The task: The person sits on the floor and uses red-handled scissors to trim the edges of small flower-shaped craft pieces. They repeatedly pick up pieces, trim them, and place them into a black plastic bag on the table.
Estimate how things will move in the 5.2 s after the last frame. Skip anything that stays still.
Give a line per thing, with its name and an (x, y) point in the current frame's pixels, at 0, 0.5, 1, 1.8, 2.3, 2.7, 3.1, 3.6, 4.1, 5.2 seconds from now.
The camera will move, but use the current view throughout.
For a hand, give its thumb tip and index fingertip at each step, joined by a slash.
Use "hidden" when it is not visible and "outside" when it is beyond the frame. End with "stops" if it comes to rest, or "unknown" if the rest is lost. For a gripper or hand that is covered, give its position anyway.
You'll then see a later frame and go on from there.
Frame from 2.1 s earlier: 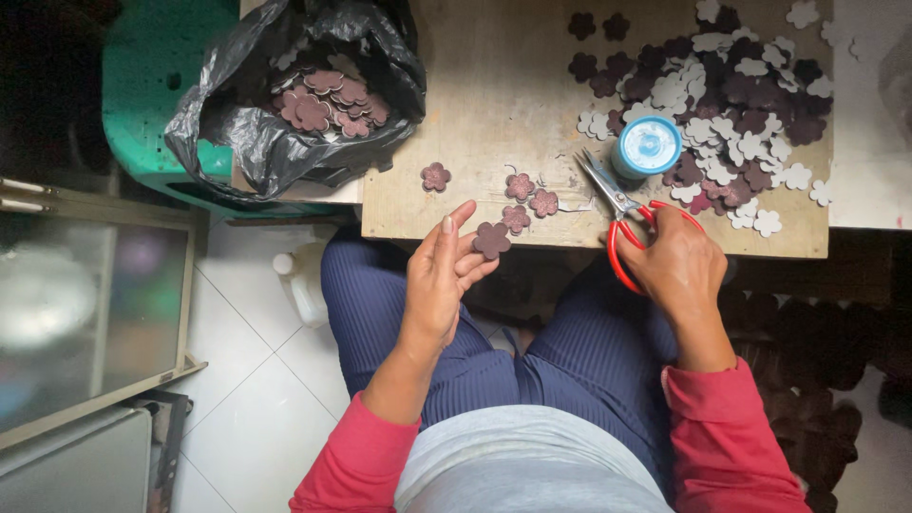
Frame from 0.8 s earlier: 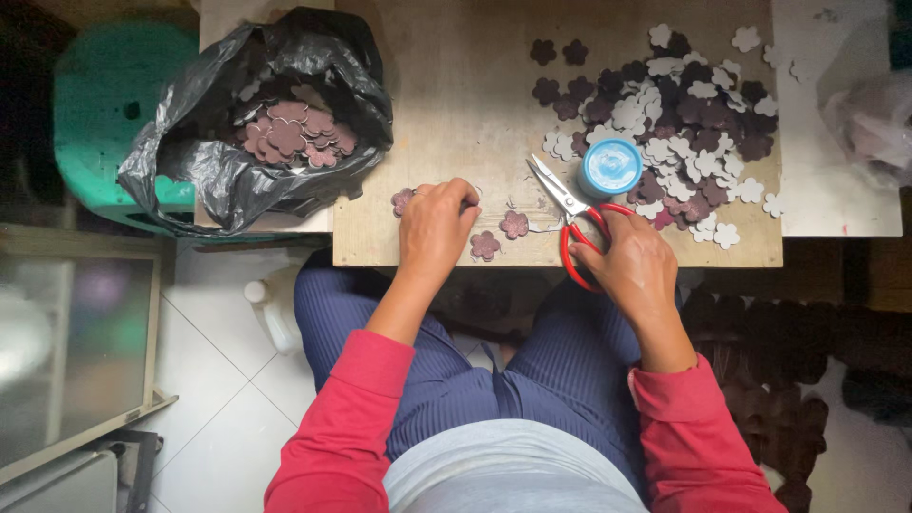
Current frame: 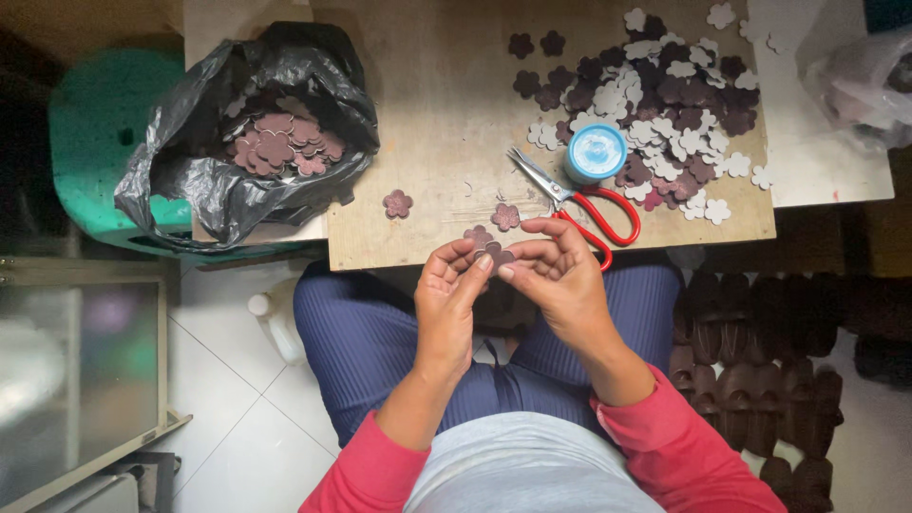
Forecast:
red-handled scissors: (567, 200) (567, 200) (563, 199) (573, 292) (546, 321) (548, 324) (550, 325) (554, 317) (548, 316) (543, 315)
brown flower-shaped piece: (494, 258) (510, 267) (488, 258) (493, 268) (498, 278) (496, 275) (497, 275) (498, 272) (499, 272) (487, 265)
left hand: (485, 262)/(472, 243) (500, 273)/(500, 263) (484, 268)/(479, 260) (492, 275)/(486, 245) (495, 281)/(497, 256) (496, 279)/(490, 253) (499, 280)/(491, 255) (498, 275)/(487, 258) (498, 274)/(485, 246) (488, 269)/(476, 244)
right hand: (511, 272)/(529, 227) (520, 285)/(535, 236) (585, 241)/(599, 206) (551, 323)/(558, 284) (538, 355)/(526, 330) (535, 360)/(531, 330) (539, 358)/(542, 336) (551, 352)/(531, 328) (546, 347)/(521, 325) (540, 339)/(519, 329)

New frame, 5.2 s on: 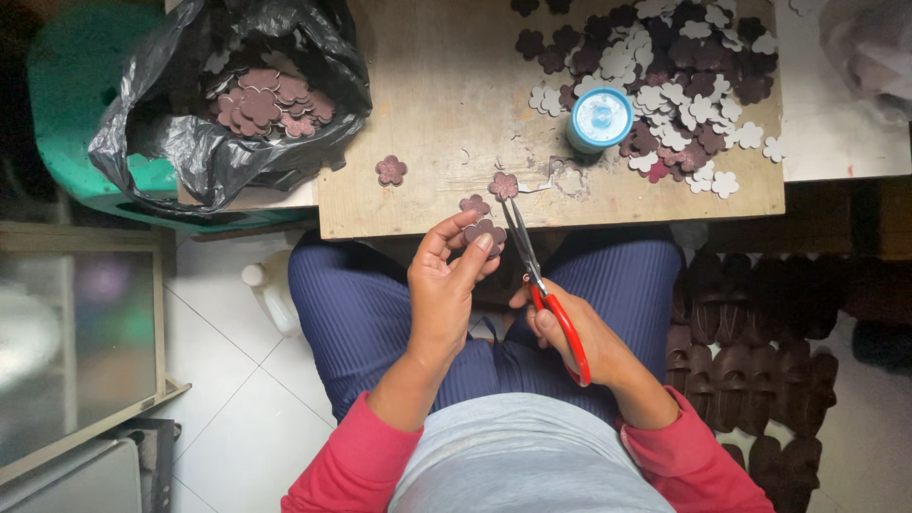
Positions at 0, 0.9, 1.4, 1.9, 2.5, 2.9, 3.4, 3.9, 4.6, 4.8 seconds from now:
red-handled scissors: (540, 288) (542, 290) (566, 263) (538, 283) (559, 261) (594, 221) (585, 216) (549, 264) (539, 287) (539, 286)
brown flower-shaped piece: (484, 237) (492, 244) (470, 229) (479, 235) (258, 79) stops
brown flower-shaped piece: (503, 185) (503, 185) (503, 185) (503, 185) (503, 185) (503, 185) (490, 181) (495, 228) (509, 248) (510, 248)
left hand: (485, 241)/(473, 215) (493, 246)/(480, 225) (443, 229)/(447, 208) (484, 241)/(461, 209) (303, 84)/(227, 36) (500, 202)/(492, 179) (494, 191)/(476, 178) (491, 234)/(482, 211) (502, 252)/(494, 235) (505, 253)/(497, 235)
right hand: (536, 313)/(516, 304) (529, 314)/(522, 297) (548, 285)/(571, 279) (528, 311)/(523, 289) (544, 289)/(551, 265) (581, 245)/(619, 221) (578, 241)/(610, 213) (541, 288)/(526, 270) (529, 316)/(521, 292) (528, 316)/(522, 293)

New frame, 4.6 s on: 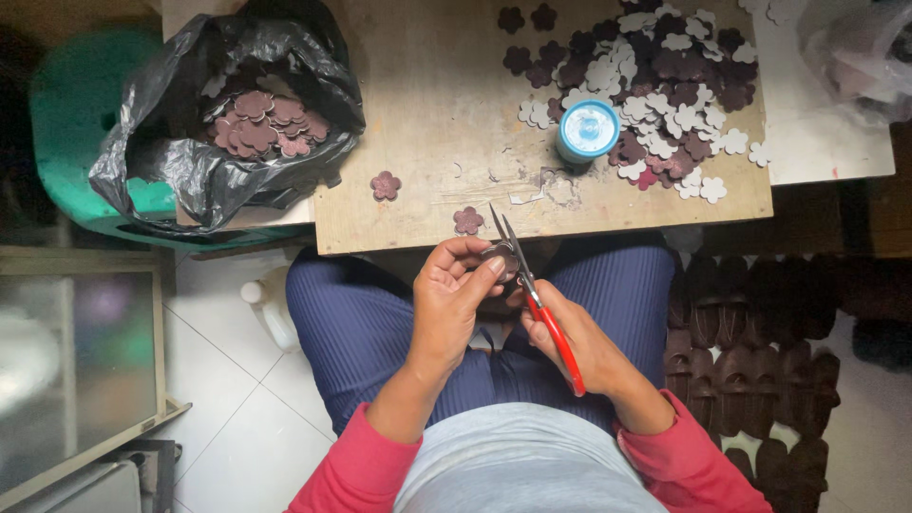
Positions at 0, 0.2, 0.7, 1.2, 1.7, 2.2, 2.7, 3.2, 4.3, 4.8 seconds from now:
brown flower-shaped piece: (502, 259) (503, 260) (502, 259) (500, 262) (499, 260) (481, 251) (486, 259) (494, 272) stops
left hand: (496, 264)/(487, 246) (498, 264)/(490, 247) (499, 264)/(490, 247) (496, 266)/(487, 245) (495, 263)/(486, 242) (479, 254)/(470, 231) (484, 256)/(483, 230) (491, 264)/(492, 246) (498, 272)/(498, 254) (498, 273)/(498, 255)
right hand: (524, 326)/(516, 302) (523, 326)/(517, 303) (523, 325)/(525, 305) (527, 328)/(531, 316) (526, 324)/(534, 322) (541, 309)/(529, 308) (533, 322)/(525, 314) (525, 335)/(540, 290) (516, 332)/(554, 279) (517, 330)/(555, 283)

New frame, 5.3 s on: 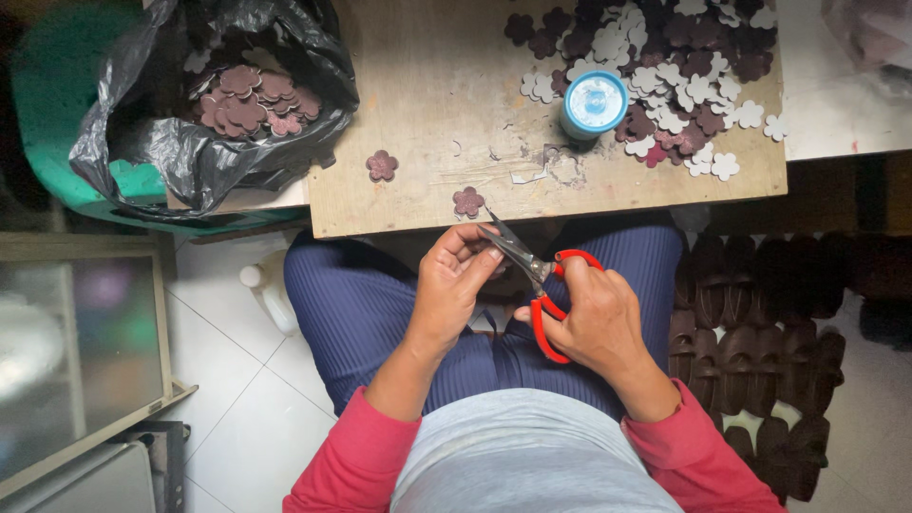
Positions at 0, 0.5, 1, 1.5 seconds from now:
left hand: (497, 250)/(497, 232) (489, 246)/(476, 215) stops

